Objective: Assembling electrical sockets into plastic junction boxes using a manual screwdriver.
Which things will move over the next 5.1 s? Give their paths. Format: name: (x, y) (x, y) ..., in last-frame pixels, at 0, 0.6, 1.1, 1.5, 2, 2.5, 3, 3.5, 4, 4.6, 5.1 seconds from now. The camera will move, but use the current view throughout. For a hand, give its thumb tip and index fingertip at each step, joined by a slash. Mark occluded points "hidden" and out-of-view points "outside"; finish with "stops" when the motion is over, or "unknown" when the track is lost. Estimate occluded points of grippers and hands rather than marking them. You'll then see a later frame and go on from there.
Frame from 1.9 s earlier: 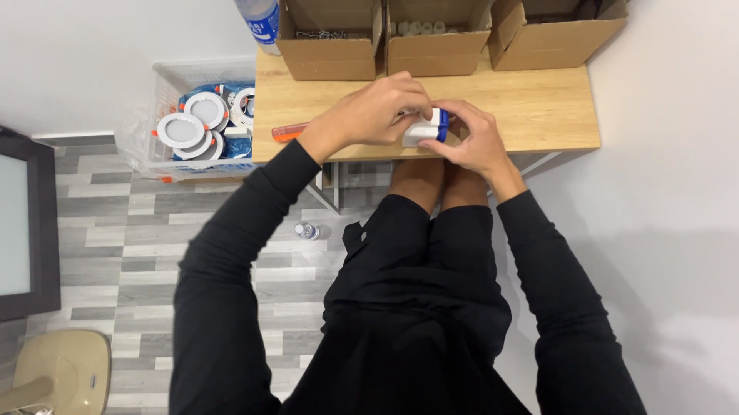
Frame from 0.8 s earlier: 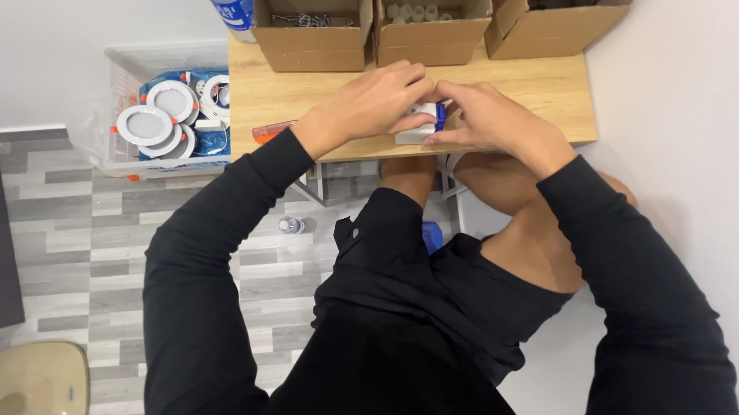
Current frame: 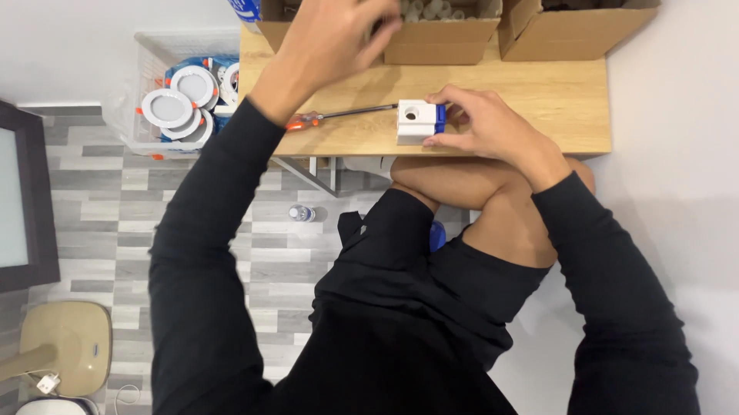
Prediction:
white junction box with blue socket: (420, 121) (420, 107) (420, 107) (420, 107) (394, 99) stops
orange-handled screwdriver: (323, 116) (325, 104) (356, 50) (531, 120) (526, 134) (508, 126) (504, 125) (502, 136) stops
left hand: (387, 35)/(379, 36) (322, 114)/(320, 111) (385, 91)/(378, 68) (465, 110)/(451, 74) (414, 107)/(408, 83) (408, 105)/(405, 81) stops
right hand: (426, 150)/(429, 110) (458, 111)/(473, 69) (437, 139)/(435, 95) (589, 143)/(587, 133) (602, 127)/(590, 136) (582, 118)/(573, 127) (572, 117)/(566, 127) (557, 122)/(546, 157) (546, 149)/(549, 131) (545, 136)/(545, 131) (544, 134)/(541, 134)

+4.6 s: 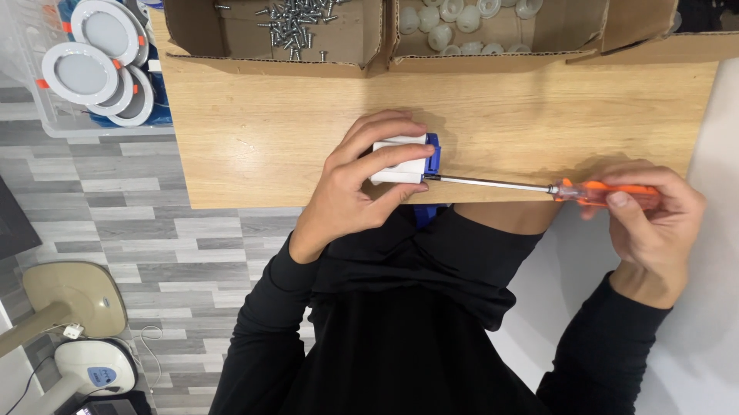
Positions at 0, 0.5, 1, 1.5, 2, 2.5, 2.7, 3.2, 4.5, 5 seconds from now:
orange-handled screwdriver: (550, 189) (548, 192) (547, 195) (547, 194) (549, 194) (553, 191) (552, 196) (552, 196) (574, 212) (592, 209)
left hand: (428, 181)/(431, 150) (427, 178)/(432, 151) (427, 179)/(431, 151) (428, 179)/(431, 151) (429, 177)/(432, 150) (429, 176)/(431, 149) (429, 175)/(431, 149) (428, 174)/(431, 150) (455, 212)/(460, 200) (365, 68)/(367, 64)
right hand: (610, 195)/(610, 181) (610, 193)/(603, 185) (613, 184)/(597, 183) (623, 185)/(596, 181) (620, 190)/(599, 181) (604, 216)/(617, 183) (618, 189)/(607, 185) (627, 191)/(605, 184) (633, 238)/(649, 220) (656, 234)/(666, 219)

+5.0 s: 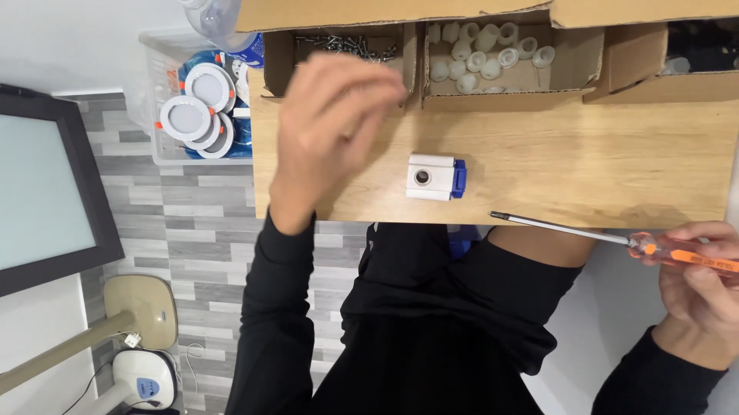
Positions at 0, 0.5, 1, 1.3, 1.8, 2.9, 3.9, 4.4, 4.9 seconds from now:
orange-handled screwdriver: (626, 241) (625, 225) (615, 212) (598, 217) (588, 219) (573, 228) stops
left hand: (399, 100)/(400, 96) (467, 212)/(452, 147) (473, 209)/(463, 166) (469, 208)/(458, 188) (465, 206)/(470, 175) stops
right hand: (698, 268)/(705, 251) (706, 265)/(703, 244) (727, 224)/(704, 219) (708, 224)/(685, 220) (688, 224)/(671, 220) (642, 233)/(633, 209) (607, 249)/(635, 233) (625, 243)/(639, 230) (630, 233)/(630, 230)

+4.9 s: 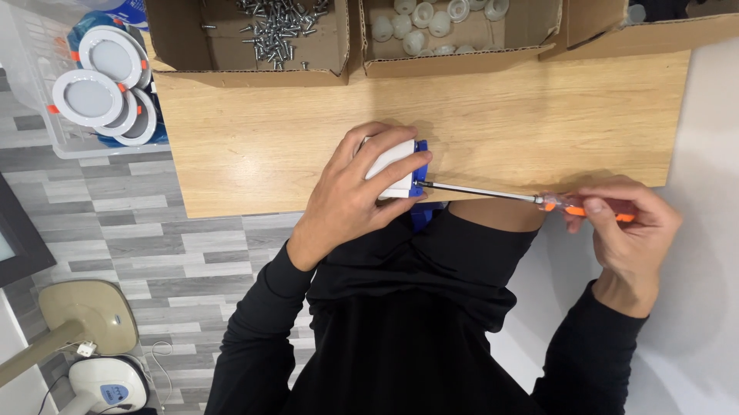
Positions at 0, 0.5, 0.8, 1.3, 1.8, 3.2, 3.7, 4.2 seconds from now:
white junction box with blue socket: (396, 168) (394, 168) (395, 168) (396, 169) (395, 174) (400, 184) stops
orange-handled screwdriver: (535, 199) (534, 199) (538, 196) (542, 197) (545, 195) (564, 197) (562, 200) (557, 209)
left hand: (428, 187)/(427, 153) (427, 189)/(426, 154) (427, 190)/(427, 154) (413, 188)/(425, 160) (410, 187)/(424, 166) (304, 49)/(300, 48) (431, 204)/(417, 143) (432, 211)/(416, 186)
right hand: (588, 200)/(588, 196) (605, 183)/(582, 189) (589, 208)/(605, 201) (601, 201)/(602, 195) (588, 216)/(611, 217) (604, 225)/(632, 220) (636, 218)/(645, 205) (637, 235)/(642, 214)

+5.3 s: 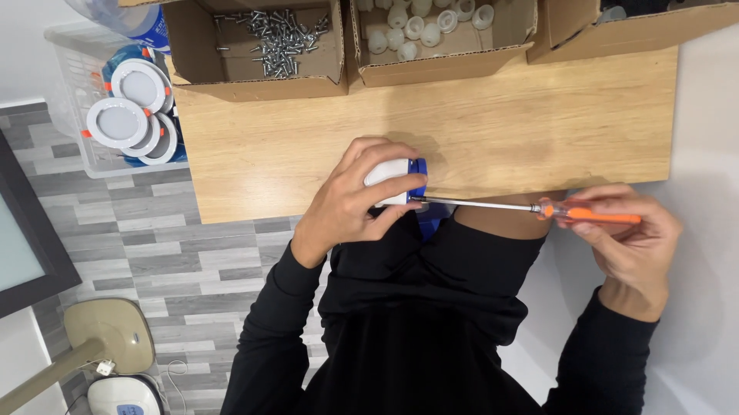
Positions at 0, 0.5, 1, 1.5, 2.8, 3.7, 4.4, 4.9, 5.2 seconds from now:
left hand: (423, 202)/(424, 180) (423, 203)/(423, 180) (422, 203)/(425, 180) (421, 203)/(427, 179) (418, 199)/(425, 182) stops
right hand: (576, 228)/(592, 210) (576, 225)/(590, 209) (580, 219)/(589, 205) (579, 217)/(587, 202) (574, 222)/(589, 203) (581, 206)/(580, 197) (581, 221)/(599, 208) (580, 224)/(601, 209) (591, 208)/(579, 199)

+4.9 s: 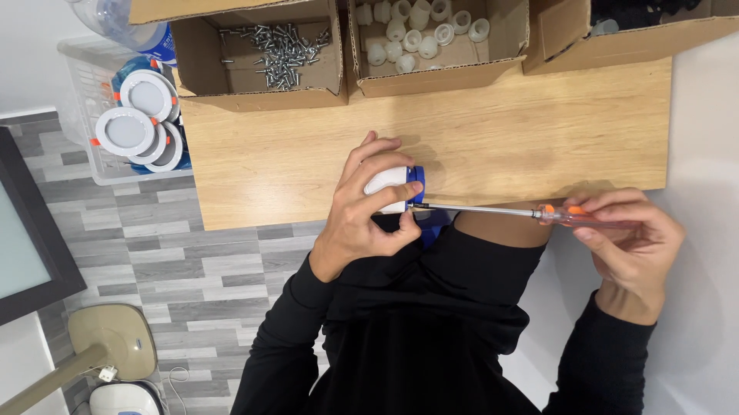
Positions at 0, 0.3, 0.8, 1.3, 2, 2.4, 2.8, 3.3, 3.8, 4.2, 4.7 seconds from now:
orange-handled screwdriver: (535, 213) (531, 216) (545, 222) (553, 224) (570, 207) (576, 203) (558, 210) (543, 210) (535, 207) stops
left hand: (409, 205)/(418, 192) (409, 204)/(419, 191) (419, 204)/(421, 192) (424, 206)/(420, 209) (383, 175)/(369, 136) (433, 213)/(413, 169) (433, 212)/(414, 189) (427, 211)/(420, 192) stops
right hand: (576, 231)/(596, 216) (586, 216)/(575, 206) (592, 245)/(601, 238) (600, 248)/(611, 245) (615, 240)/(637, 228) (664, 219)/(657, 209) (647, 223)/(640, 209) (624, 222)/(625, 210) (598, 203)/(594, 204) (588, 232)/(600, 219) (586, 229)/(597, 210)

